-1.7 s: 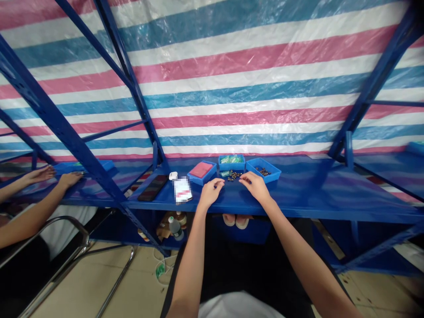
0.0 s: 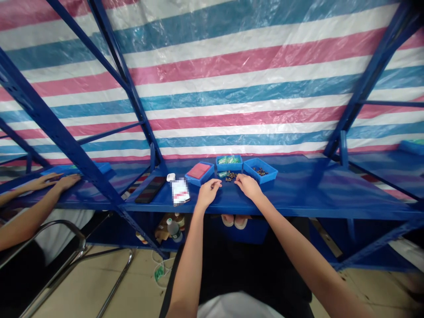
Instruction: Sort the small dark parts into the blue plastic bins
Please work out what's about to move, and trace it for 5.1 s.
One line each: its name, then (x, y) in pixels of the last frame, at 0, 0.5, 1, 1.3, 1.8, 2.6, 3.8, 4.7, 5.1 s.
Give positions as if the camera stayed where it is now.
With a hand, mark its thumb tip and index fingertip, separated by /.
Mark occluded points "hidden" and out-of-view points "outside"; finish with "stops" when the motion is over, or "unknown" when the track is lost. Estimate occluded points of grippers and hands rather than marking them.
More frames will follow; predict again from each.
right hand: (236, 181)/(236, 182) (237, 181)/(237, 183) (247, 173)/(247, 175) (246, 174)/(245, 171) (235, 181)/(233, 183) (249, 173)/(248, 173) (234, 183)/(230, 180) (249, 173)/(247, 170) (240, 179)/(236, 177)

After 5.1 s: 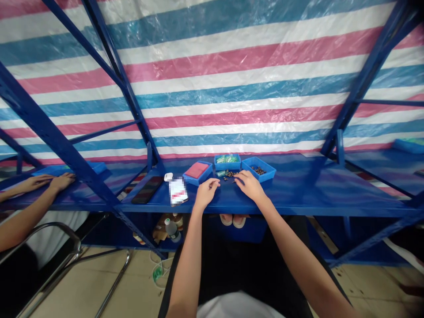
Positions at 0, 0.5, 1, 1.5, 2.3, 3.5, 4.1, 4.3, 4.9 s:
right hand: (238, 178)/(235, 176) (237, 180)/(236, 179) (254, 170)/(256, 167) (227, 184)/(223, 180) (233, 180)/(234, 181) (251, 170)/(250, 171) (246, 178)/(246, 178) (245, 178)/(245, 177) (240, 174)/(239, 174)

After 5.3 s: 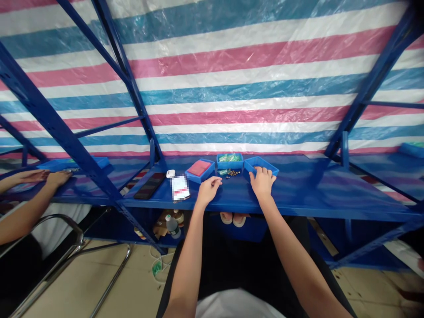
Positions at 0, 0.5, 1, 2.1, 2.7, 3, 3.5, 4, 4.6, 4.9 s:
left hand: (220, 181)/(223, 180) (229, 182)/(229, 171) (234, 176)/(235, 171) (224, 167)/(222, 162) (231, 175)/(231, 166) (231, 176)/(233, 168) (230, 176)/(231, 172) (225, 174)/(228, 170) (222, 171)/(226, 169) (223, 171)/(226, 169)
right hand: (252, 172)/(255, 169) (254, 171)/(255, 171) (238, 174)/(236, 174) (230, 176)/(224, 169) (236, 166)/(235, 155) (233, 167)/(232, 159) (239, 170)/(234, 169) (232, 176)/(233, 177) (235, 177)/(231, 172) (237, 172)/(233, 171)

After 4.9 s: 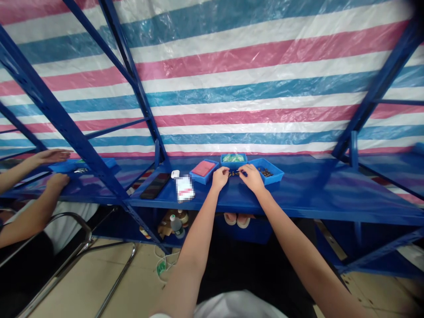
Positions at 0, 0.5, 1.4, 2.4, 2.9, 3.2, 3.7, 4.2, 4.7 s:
blue plastic bin of dark parts: (267, 170) (267, 170) (260, 164) stops
blue plastic bin with pink contents: (204, 170) (204, 170) (204, 170) (202, 171) (206, 165) (208, 162) stops
left hand: (227, 172)/(230, 170) (228, 172)/(231, 170) (228, 172)/(231, 171) (221, 169)/(225, 166) (205, 178)/(211, 172) (215, 170)/(217, 167) (219, 169)/(219, 168) (221, 168)/(222, 164) (233, 176)/(235, 171)
right hand: (242, 172)/(238, 171) (255, 167)/(253, 168) (250, 169)/(247, 161) (250, 170)/(250, 165) (251, 169)/(251, 166) (250, 170)/(250, 167) (250, 170)/(250, 167) (251, 168)/(249, 164) (240, 174)/(238, 174)

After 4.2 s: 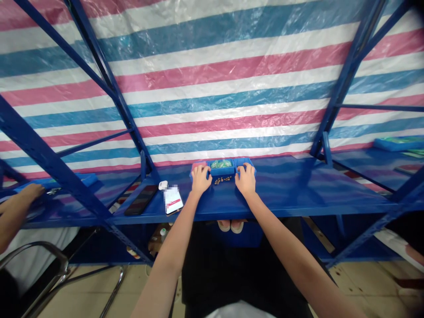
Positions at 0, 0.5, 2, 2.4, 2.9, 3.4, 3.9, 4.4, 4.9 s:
left hand: (208, 176)/(210, 171) (222, 182)/(223, 177) (218, 183)/(219, 181) (218, 183)/(219, 181) (218, 183)/(219, 179) (218, 183)/(219, 180) (210, 179)/(211, 181) (210, 179)/(211, 182) (206, 177)/(201, 172)
right hand: (238, 174)/(236, 169) (228, 180)/(226, 180) (230, 180)/(228, 180) (227, 179)/(225, 180) (229, 175)/(227, 175) (236, 173)/(236, 172) stops

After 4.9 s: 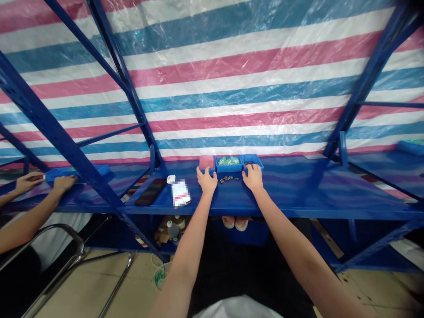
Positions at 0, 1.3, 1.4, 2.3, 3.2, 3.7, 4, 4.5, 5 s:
left hand: (214, 172)/(209, 167) (221, 176)/(223, 174) (222, 177)/(223, 175) (225, 179)/(226, 175) (218, 175)/(218, 167) (215, 175)/(217, 171) (224, 179)/(225, 179) stops
right hand: (244, 171)/(245, 167) (235, 178)/(234, 177) (234, 178)/(234, 177) (239, 175)/(237, 172) (246, 169)/(245, 167) (233, 179)/(230, 178) (234, 178)/(232, 178) (241, 170)/(237, 164) (233, 178)/(230, 175)

